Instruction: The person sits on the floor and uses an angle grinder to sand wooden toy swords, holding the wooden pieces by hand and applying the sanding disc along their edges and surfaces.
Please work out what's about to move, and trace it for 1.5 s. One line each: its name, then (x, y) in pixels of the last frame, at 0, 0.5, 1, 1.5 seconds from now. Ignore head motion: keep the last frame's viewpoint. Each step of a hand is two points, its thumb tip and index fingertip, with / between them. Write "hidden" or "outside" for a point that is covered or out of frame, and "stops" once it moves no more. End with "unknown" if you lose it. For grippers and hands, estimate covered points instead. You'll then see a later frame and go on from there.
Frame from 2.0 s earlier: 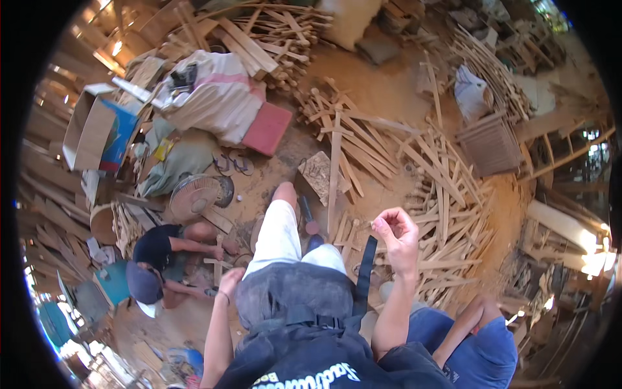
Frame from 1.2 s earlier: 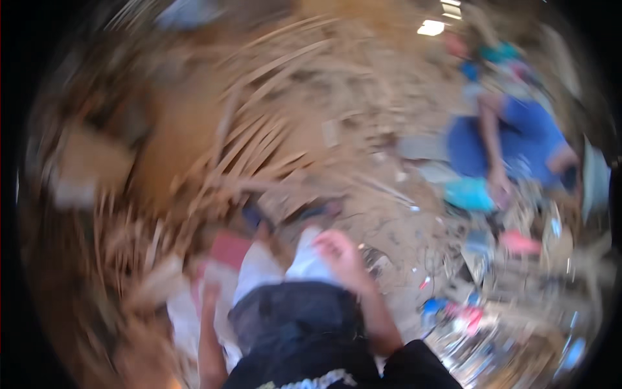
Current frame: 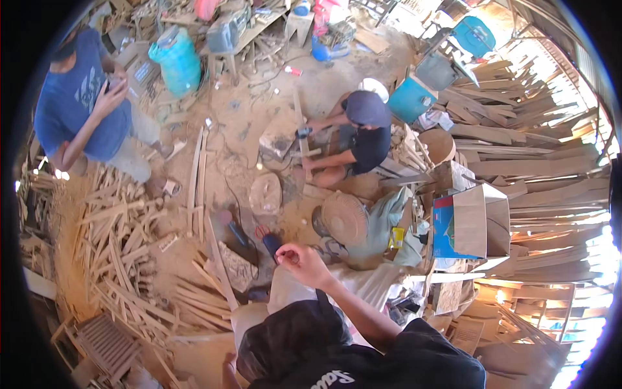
left hand: (241, 345)/(241, 346) (237, 332)/(241, 334) (230, 318)/(231, 322) (236, 312)/(231, 320)
right hand: (280, 257)/(280, 252) (250, 287)/(246, 280) (238, 245)/(243, 249) (235, 240)/(239, 238)

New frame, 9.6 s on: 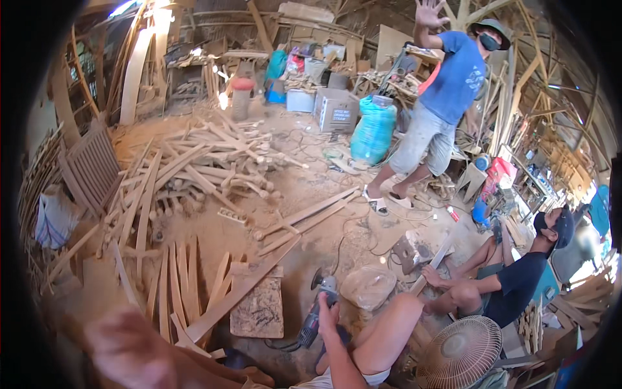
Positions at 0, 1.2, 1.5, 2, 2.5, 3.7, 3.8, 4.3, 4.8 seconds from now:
angle grinder with sanding disc: (317, 313) (322, 294) (294, 300) (244, 325) (290, 282) (296, 279) (278, 297) (312, 279) (326, 284)
curved wooden toy sword: (231, 299) (226, 305) (219, 321) (229, 330) (235, 322) (238, 328) (236, 329) (239, 324) (236, 315)
left hand: (152, 380)/(135, 351) (207, 327)/(202, 318) (197, 354)/(192, 350) (202, 366)/(197, 360) (203, 366)/(198, 360) (198, 377)/(192, 369) (198, 376)/(192, 368) (195, 372)/(190, 365) (197, 355)/(188, 344)
right hand: (322, 290)/(325, 294) (312, 276)/(321, 271) (279, 299)/(292, 278) (241, 333)/(240, 310) (278, 284)/(288, 266) (287, 282)/(300, 267) (276, 303)/(286, 284) (299, 274)/(316, 261) (314, 264)/(333, 260)

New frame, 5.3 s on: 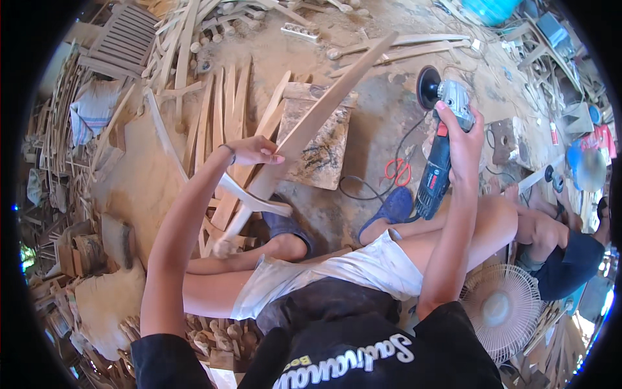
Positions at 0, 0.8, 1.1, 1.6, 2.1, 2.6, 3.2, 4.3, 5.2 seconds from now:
angle grinder with sanding disc: (443, 146) (338, 164) (312, 190) (306, 193) (294, 190) (301, 193) (316, 186) (300, 181) (308, 160)
curved wooden toy sword: (297, 142) (314, 154) (319, 147) (316, 149) (316, 150) (315, 151) (318, 148) (322, 144) (315, 144)
left hand: (280, 162)/(272, 162) (284, 199)/(279, 214) (286, 199)/(283, 213) (285, 199)/(282, 211) (287, 198)/(282, 210) (286, 198)/(281, 210) (285, 200)/(281, 212) (296, 203)/(283, 211) (286, 204)/(278, 205)
right hand: (439, 100)/(462, 102) (326, 173)/(335, 137) (311, 203)/(308, 167) (306, 207)/(301, 173) (295, 203)/(287, 169) (303, 203)/(297, 169) (315, 198)/(312, 165) (297, 193)/(298, 159) (308, 173)/(318, 142)

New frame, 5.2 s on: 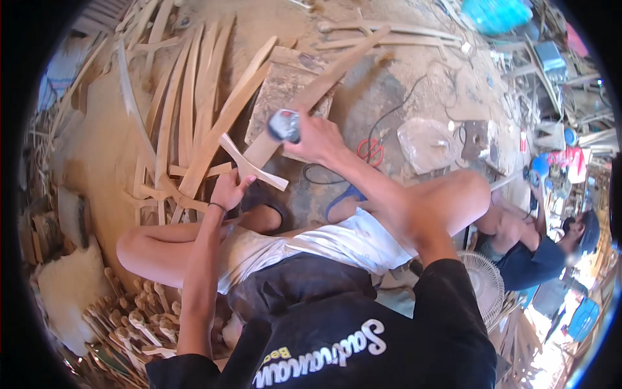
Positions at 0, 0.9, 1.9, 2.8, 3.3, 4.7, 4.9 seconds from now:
angle grinder with sanding disc: (289, 128) (283, 118) (298, 121) (302, 112) (358, 85) (387, 110) (371, 110)
curved wooden toy sword: (294, 112) (281, 107) (275, 117) (281, 115) (275, 121) (253, 128) (252, 129)
left hand: (256, 174)/(247, 174) (228, 166)/(214, 171) (220, 173)/(206, 180) (224, 173)/(212, 181) (221, 174)/(207, 185) (187, 179)/(168, 167) (241, 145)/(227, 118)
right hand: (287, 142)/(301, 110) (279, 132)/(301, 101) (297, 133)/(320, 106) (301, 127)/(321, 99) (346, 86)/(371, 73) (370, 80)/(400, 76) (350, 97)/(374, 77)

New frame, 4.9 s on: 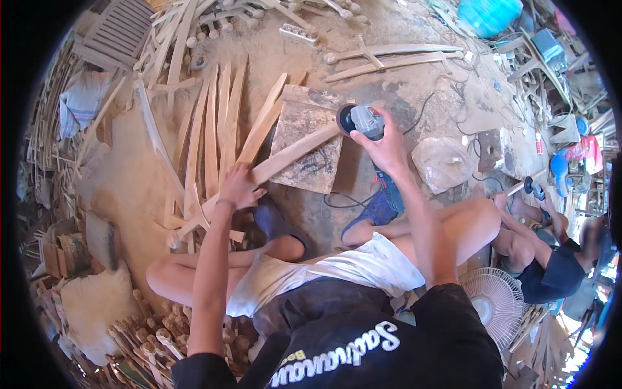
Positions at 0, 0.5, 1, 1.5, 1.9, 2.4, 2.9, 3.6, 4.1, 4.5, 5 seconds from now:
angle grinder with sanding disc: (375, 141) (316, 170) (374, 138) (335, 151) (398, 144) (409, 147) (443, 146) (408, 155) (360, 156) (293, 189) (285, 189)
curved wooden toy sword: (270, 167) (281, 174) (285, 168) (290, 168) (289, 169) (294, 163) (315, 142) (317, 154) (306, 162) (314, 153) (316, 153)
left hand: (261, 183)/(246, 158) (262, 190)/(252, 182) (253, 193)/(246, 184) (254, 190)/(248, 182) (252, 193)/(247, 184) (258, 189)/(250, 179) (314, 150)/(296, 125) (284, 188)/(276, 198) (271, 194)/(263, 190) stops
right hand: (353, 132)/(375, 108) (311, 180)/(320, 150) (365, 143)/(385, 126) (332, 162)/(347, 137) (385, 132)/(405, 120) (398, 126)/(421, 120) (441, 104)/(462, 107) (399, 129)/(418, 114) (342, 159)/(362, 122) (293, 204)/(292, 168) (288, 205)/(285, 171)

